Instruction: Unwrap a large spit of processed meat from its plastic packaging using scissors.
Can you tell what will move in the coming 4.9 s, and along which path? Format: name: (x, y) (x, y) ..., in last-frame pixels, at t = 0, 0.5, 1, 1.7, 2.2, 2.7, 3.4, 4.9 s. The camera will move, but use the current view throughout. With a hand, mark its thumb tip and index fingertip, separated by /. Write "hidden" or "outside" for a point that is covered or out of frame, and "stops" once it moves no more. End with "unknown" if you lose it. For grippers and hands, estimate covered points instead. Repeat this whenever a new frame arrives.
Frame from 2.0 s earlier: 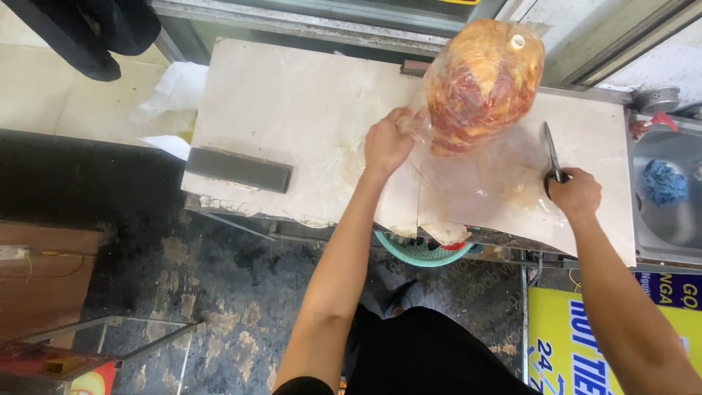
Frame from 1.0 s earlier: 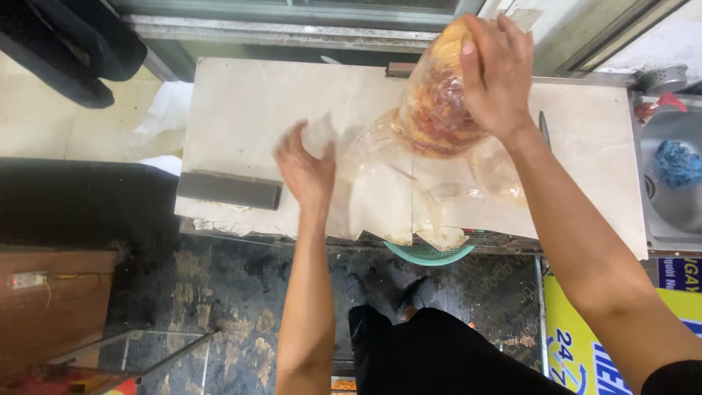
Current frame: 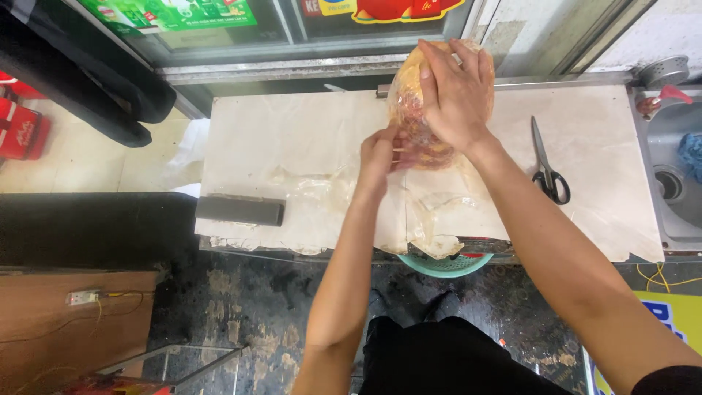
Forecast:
large meat spit: (426, 110) (443, 107) (442, 105) (460, 105) (452, 105) (452, 105) (448, 102) (468, 99)
clear plastic wrap: (408, 159) (425, 146) (421, 163) (467, 163) (453, 151) (450, 148) (424, 139) (468, 155)
left hand: (394, 123)/(406, 136) (396, 83)/(399, 88) (350, 133)/(342, 143) (457, 88)/(445, 54) (439, 70)/(424, 69) (417, 49)/(411, 34) (419, 70)/(418, 53) (454, 53)/(449, 40)
right hand: (424, 69)/(421, 42) (420, 112)/(416, 78) (491, 73)/(490, 59) (506, 120)/(502, 110) (498, 68)/(496, 48) (443, 44)/(447, 43) (457, 73)/(467, 70) (466, 26)/(488, 41)

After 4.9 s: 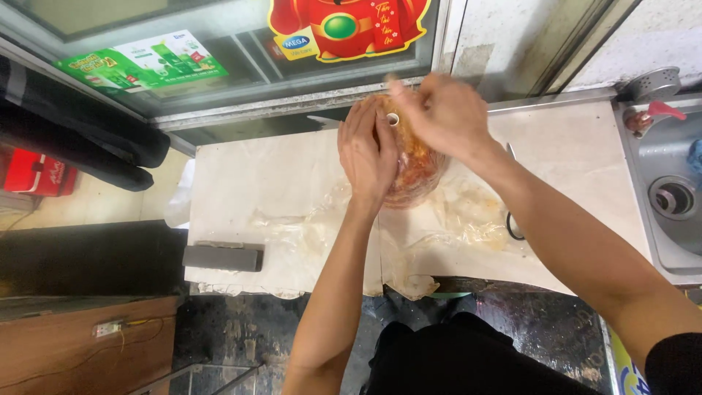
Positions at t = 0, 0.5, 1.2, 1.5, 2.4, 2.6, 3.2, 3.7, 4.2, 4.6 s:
large meat spit: (408, 151) (407, 145) (409, 146) (407, 145) (400, 147) (399, 146) (404, 145) (400, 139) (395, 147) (401, 147)
black-handled scissors: (512, 214) (512, 214) (512, 214) (512, 214) (527, 167) (482, 170) (548, 127) (544, 80) (510, 121) (528, 103)
clear plastic wrap: (422, 200) (442, 182) (436, 208) (422, 209) (422, 209) (422, 209) (422, 209) (422, 209) (418, 205) (425, 213)
left hand: (382, 114)/(378, 99) (399, 114)/(387, 99) (398, 119)/(388, 100) (373, 129)/(379, 104) (369, 139)/(362, 114) (371, 140)/(360, 111) (373, 142)/(353, 113) (431, 163)/(362, 127) (388, 181)/(339, 107) (402, 175)/(342, 130)
right hand: (394, 84)/(424, 91) (492, 111)/(494, 128) (543, 196)/(537, 204) (554, 205)/(564, 189) (522, 190)/(529, 175) (490, 176)/(480, 186) (546, 145)/(545, 134) (543, 111)/(535, 93) (510, 144)/(511, 133) (543, 124)/(533, 121)

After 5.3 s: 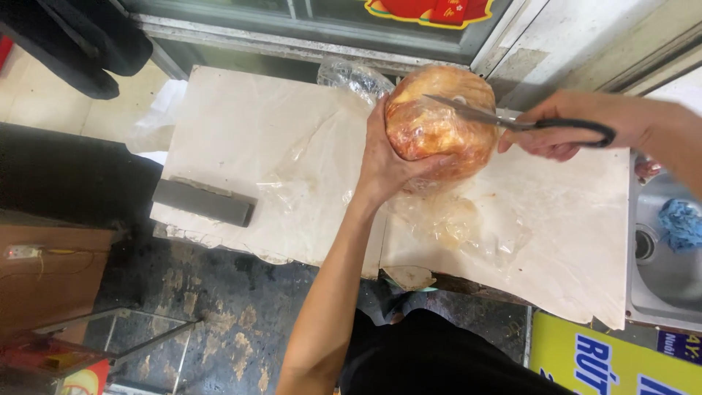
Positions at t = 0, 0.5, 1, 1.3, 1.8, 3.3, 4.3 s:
black-handled scissors: (516, 124) (511, 122) (514, 110) (519, 95) (521, 90) (531, 188) (512, 171)
clear plastic wrap: (428, 200) (432, 202) (435, 199) (434, 200) (439, 197) (417, 186) (413, 184)
left hand: (447, 161)/(383, 92) (447, 164)/(377, 95) (450, 160)/(380, 99) (447, 158)/(384, 98) (451, 161)/(369, 100) (437, 122)/(431, 104) (434, 101)/(432, 104)
right hand: (511, 149)/(508, 153) (504, 145)/(511, 143) (508, 144)/(521, 125) (519, 121)/(533, 122) (531, 109)/(558, 111) (515, 193)/(511, 221) (517, 170)/(491, 200)

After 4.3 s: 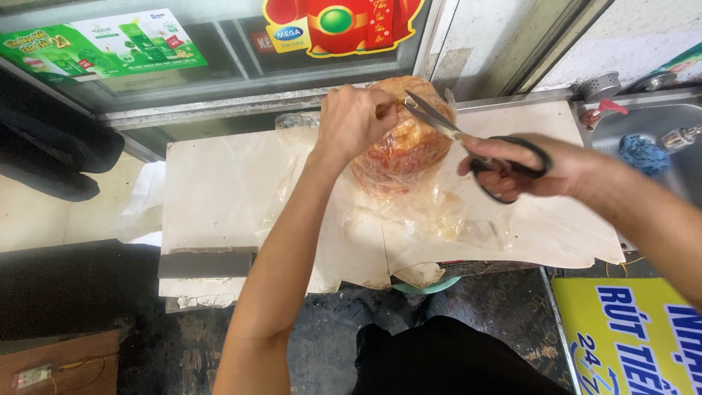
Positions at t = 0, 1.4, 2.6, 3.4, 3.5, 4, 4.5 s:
large meat spit: (404, 136) (403, 136) (417, 141) (401, 148) (402, 143) (417, 136) (410, 134)
black-handled scissors: (469, 145) (425, 141) (508, 173) (504, 181) stops
clear plastic wrap: (395, 189) (374, 190) (393, 197) (370, 205) (370, 203) (377, 213) (366, 212)
left hand: (387, 109)/(387, 112) (359, 89)/(366, 84) (406, 126)/(395, 121) (351, 121)/(345, 99) (376, 157)/(356, 103) (450, 165)/(380, 147) (381, 111)/(373, 70)
right hand: (472, 143)/(462, 176) (425, 141)/(428, 172) (504, 194)/(521, 184) (377, 119)/(412, 121) (379, 114)/(411, 117) (386, 141)/(393, 146) (396, 146)/(397, 141)

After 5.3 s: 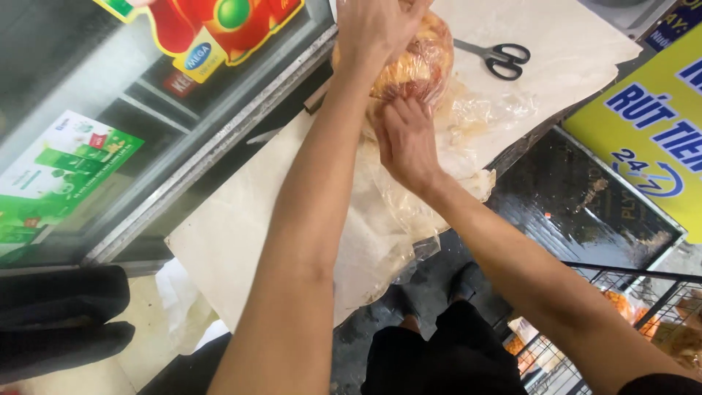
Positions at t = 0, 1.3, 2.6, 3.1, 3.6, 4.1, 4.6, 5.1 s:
large meat spit: (401, 64) (388, 63) (395, 50) stops
black-handled scissors: (490, 55) (490, 55) (489, 52) (491, 50) (485, 5) outside outside outside
clear plastic wrap: (415, 148) (413, 124) (415, 130) (412, 124) (407, 118) (398, 118) stops
left hand: outside/(400, 12) (312, 39)/(317, 46) (371, 96)/(371, 98) (375, 84)/(373, 89) (376, 90)/(375, 86) (376, 89)/(378, 87) (372, 95)/(375, 93) (378, 113)/(379, 111)
right hand: (376, 119)/(381, 120) (415, 12)/outside (512, 52)/(521, 50) (502, 68)/(496, 42) (485, 23)/(492, 19) (451, 9)/(483, 5) (458, 21)/outside (457, 27)/outside

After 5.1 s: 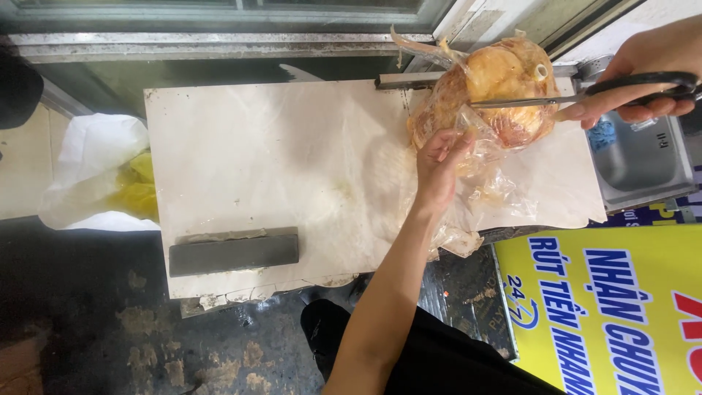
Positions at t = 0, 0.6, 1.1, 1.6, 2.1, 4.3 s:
black-handled scissors: (581, 98) (579, 93) (565, 79) (516, 91) (477, 101) (608, 119)
clear plastic wrap: (480, 159) (482, 151) (485, 147) (480, 137) (476, 134) (488, 160)
left hand: (469, 140)/(468, 139) (485, 156)/(488, 158) (491, 156)/(493, 153) (497, 153)/(497, 146) (498, 152)/(500, 145) (484, 156)/(482, 168)
right hand: (575, 124)/(603, 120) (552, 119)/(600, 117) (564, 111)/(599, 96) unknown

